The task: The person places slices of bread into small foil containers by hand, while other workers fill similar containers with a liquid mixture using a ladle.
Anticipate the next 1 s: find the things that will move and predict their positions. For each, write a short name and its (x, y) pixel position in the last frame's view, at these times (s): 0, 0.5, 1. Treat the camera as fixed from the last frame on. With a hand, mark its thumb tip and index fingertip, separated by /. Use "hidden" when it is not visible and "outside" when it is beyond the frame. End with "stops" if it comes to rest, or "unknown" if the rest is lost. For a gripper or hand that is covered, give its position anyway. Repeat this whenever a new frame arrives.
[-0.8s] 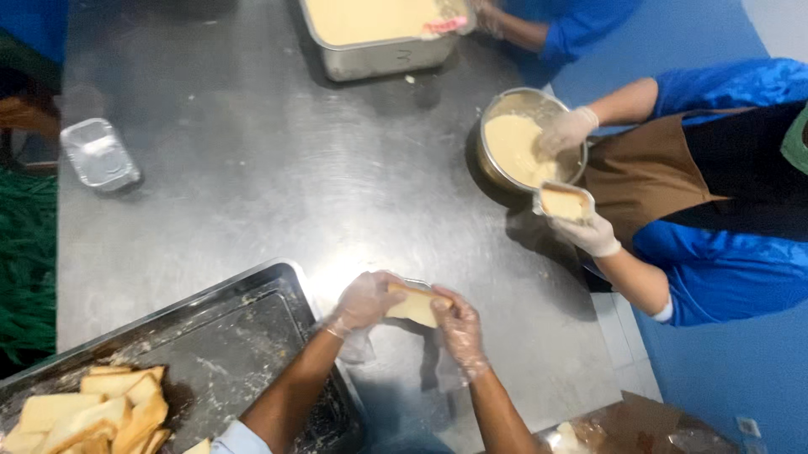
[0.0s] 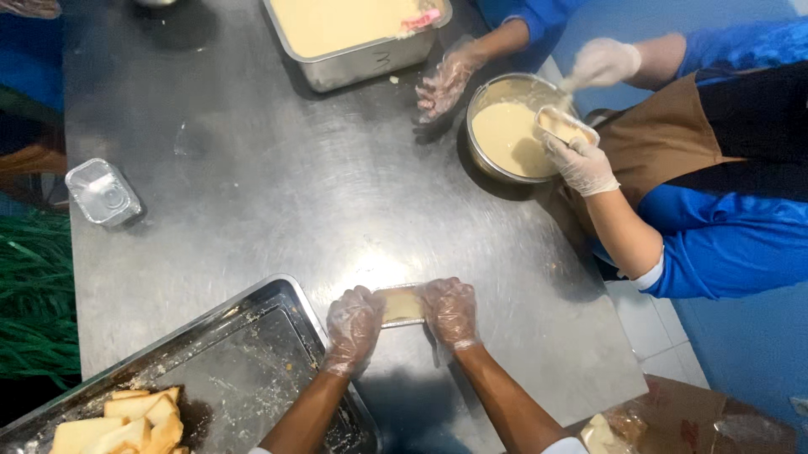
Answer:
slice of bread: (401, 305) (406, 314) (407, 183)
small foil container: (401, 308) (406, 315) (409, 184)
left hand: (383, 302)/(372, 305) (386, 308)/(387, 299) outside
right hand: (419, 299)/(421, 294) (415, 334)/(410, 313) (406, 329)/(404, 313)

